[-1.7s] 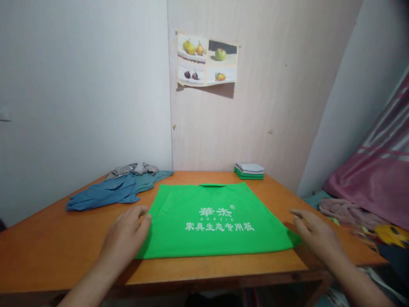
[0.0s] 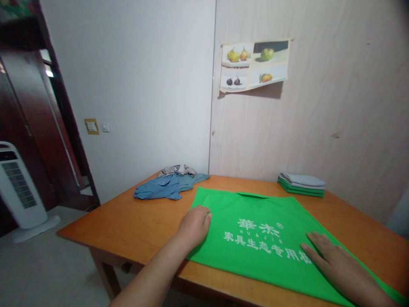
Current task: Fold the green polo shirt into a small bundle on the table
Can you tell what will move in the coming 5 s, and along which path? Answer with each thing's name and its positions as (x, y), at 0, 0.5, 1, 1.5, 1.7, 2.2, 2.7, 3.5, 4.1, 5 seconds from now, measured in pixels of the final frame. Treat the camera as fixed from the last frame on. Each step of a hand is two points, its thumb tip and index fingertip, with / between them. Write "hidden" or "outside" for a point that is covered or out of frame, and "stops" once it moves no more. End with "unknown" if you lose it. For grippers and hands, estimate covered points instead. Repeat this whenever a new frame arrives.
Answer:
left hand: (211, 215)/(211, 215) (220, 213)/(217, 207) (223, 205)/(218, 203) (230, 206)/(222, 199) (238, 204)/(233, 199) (257, 218)/(252, 206) (261, 223)/(257, 211) (252, 211)/(244, 201) (248, 211)/(239, 203) (250, 203)/(241, 196)
right hand: (305, 252)/(306, 237) (302, 250)/(305, 236) (300, 250)/(305, 236) (300, 247)/(305, 235) (300, 247)/(305, 235) (301, 246)/(305, 234) (317, 251)/(322, 240) (259, 196)/(263, 190) (257, 204)/(263, 198) (257, 203)/(263, 198)

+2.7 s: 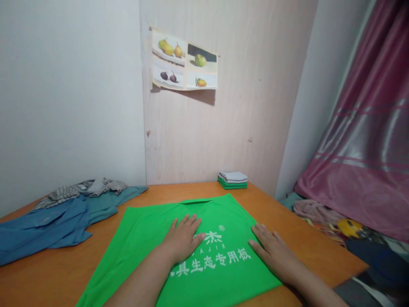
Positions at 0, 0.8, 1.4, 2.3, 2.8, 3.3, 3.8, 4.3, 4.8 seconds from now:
green polo shirt with white lettering: (204, 242) (205, 245) (203, 245) (200, 247) (202, 247) (203, 248) stops
left hand: (205, 235)/(202, 221) (196, 224)/(188, 213) (192, 224)/(183, 216) (194, 214)/(186, 207) stops
right hand: (249, 244)/(251, 229) (203, 203)/(206, 195) (202, 211)/(207, 203) (201, 211)/(207, 203) (202, 212)/(205, 203) (202, 212)/(204, 202) (206, 209)/(207, 201) stops

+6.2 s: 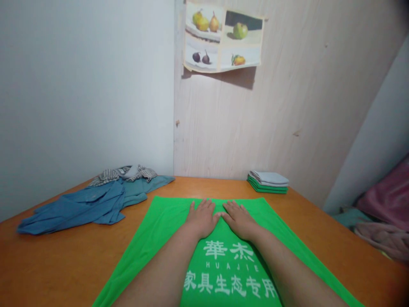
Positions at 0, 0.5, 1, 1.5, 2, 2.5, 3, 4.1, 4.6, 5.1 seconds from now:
right hand: (221, 214)/(223, 205) (222, 216)/(224, 207) (225, 217)/(228, 206) (225, 213)/(230, 204) (228, 209)/(236, 201) (242, 205)/(253, 202) (250, 205)/(260, 203) (231, 210)/(237, 202) (231, 212)/(238, 203) (232, 214)/(238, 204)

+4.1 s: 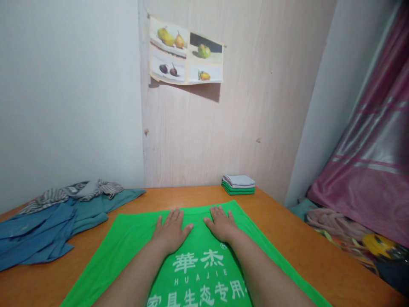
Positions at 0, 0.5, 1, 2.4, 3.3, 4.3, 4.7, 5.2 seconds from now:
left hand: (192, 225)/(183, 213) (193, 226)/(180, 213) (192, 225)/(178, 213) (155, 239)/(150, 227) (129, 223)/(134, 226) unknown

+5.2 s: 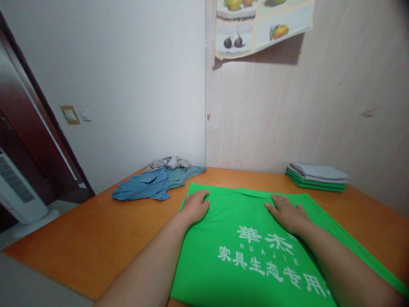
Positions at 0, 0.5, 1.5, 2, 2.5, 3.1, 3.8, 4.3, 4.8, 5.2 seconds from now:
left hand: (208, 203)/(210, 194) (208, 201)/(212, 199) (201, 188)/(202, 190) (187, 181)/(191, 183) (187, 180)/(189, 179) (221, 209)/(213, 196) (226, 210)/(219, 196) (227, 214)/(217, 199) stops
right hand: (267, 204)/(272, 197) (267, 204)/(272, 196) (267, 204)/(272, 197) (267, 205)/(272, 197) (267, 205)/(273, 197) (267, 204)/(272, 196) (250, 206)/(255, 193) (246, 211)/(252, 198) (241, 215)/(244, 200) (239, 218)/(244, 201)

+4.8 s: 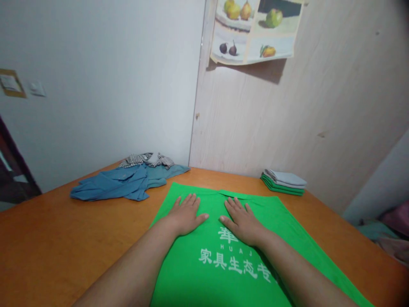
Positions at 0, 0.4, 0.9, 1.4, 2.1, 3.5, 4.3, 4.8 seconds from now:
right hand: (222, 216)/(225, 201) (220, 219)/(225, 203) (236, 205)/(245, 196) unknown

